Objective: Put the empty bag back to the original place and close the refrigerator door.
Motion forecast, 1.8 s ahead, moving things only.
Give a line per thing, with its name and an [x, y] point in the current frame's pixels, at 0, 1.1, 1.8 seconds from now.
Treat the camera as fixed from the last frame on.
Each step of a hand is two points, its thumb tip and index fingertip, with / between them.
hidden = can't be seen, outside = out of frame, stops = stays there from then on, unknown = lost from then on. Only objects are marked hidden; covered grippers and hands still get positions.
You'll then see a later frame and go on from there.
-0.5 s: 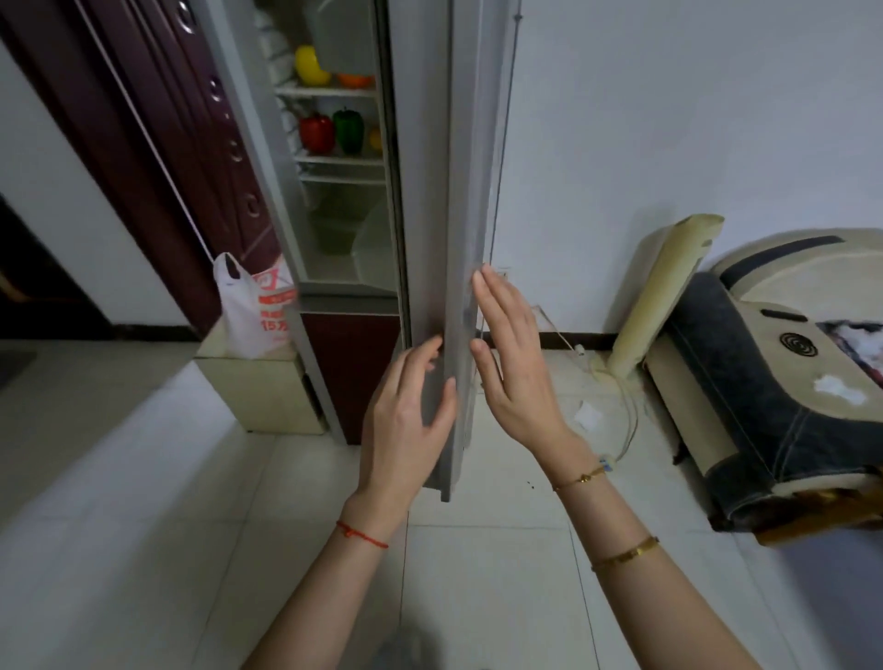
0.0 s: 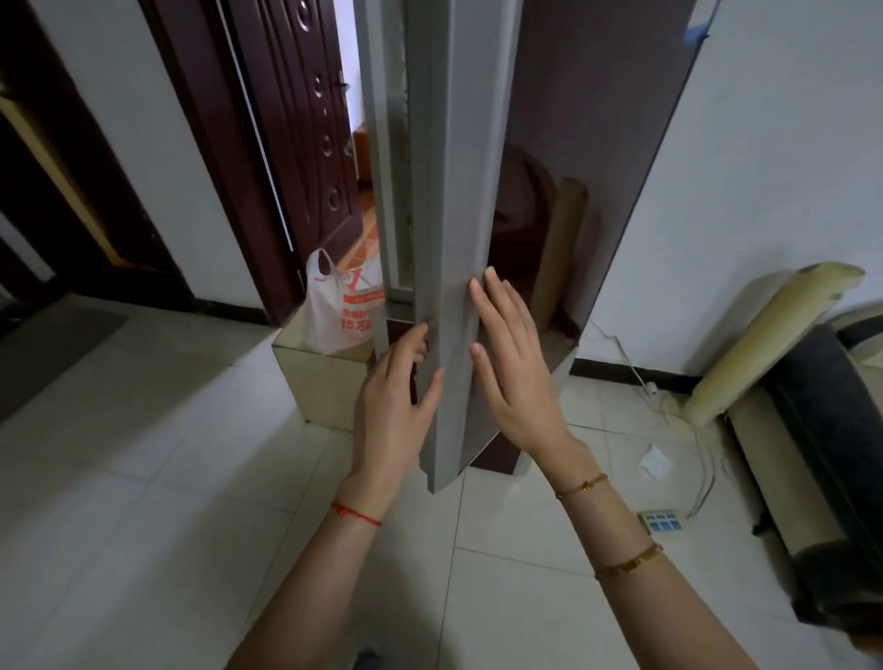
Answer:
maroon upper refrigerator door: [559, 193] [454, 98] [457, 94]
left hand: [442, 368]/[422, 320] [343, 218]/[338, 179] [356, 196]/[352, 159]
right hand: [476, 338]/[483, 282] [352, 192]/[362, 151] [358, 175]/[372, 135]

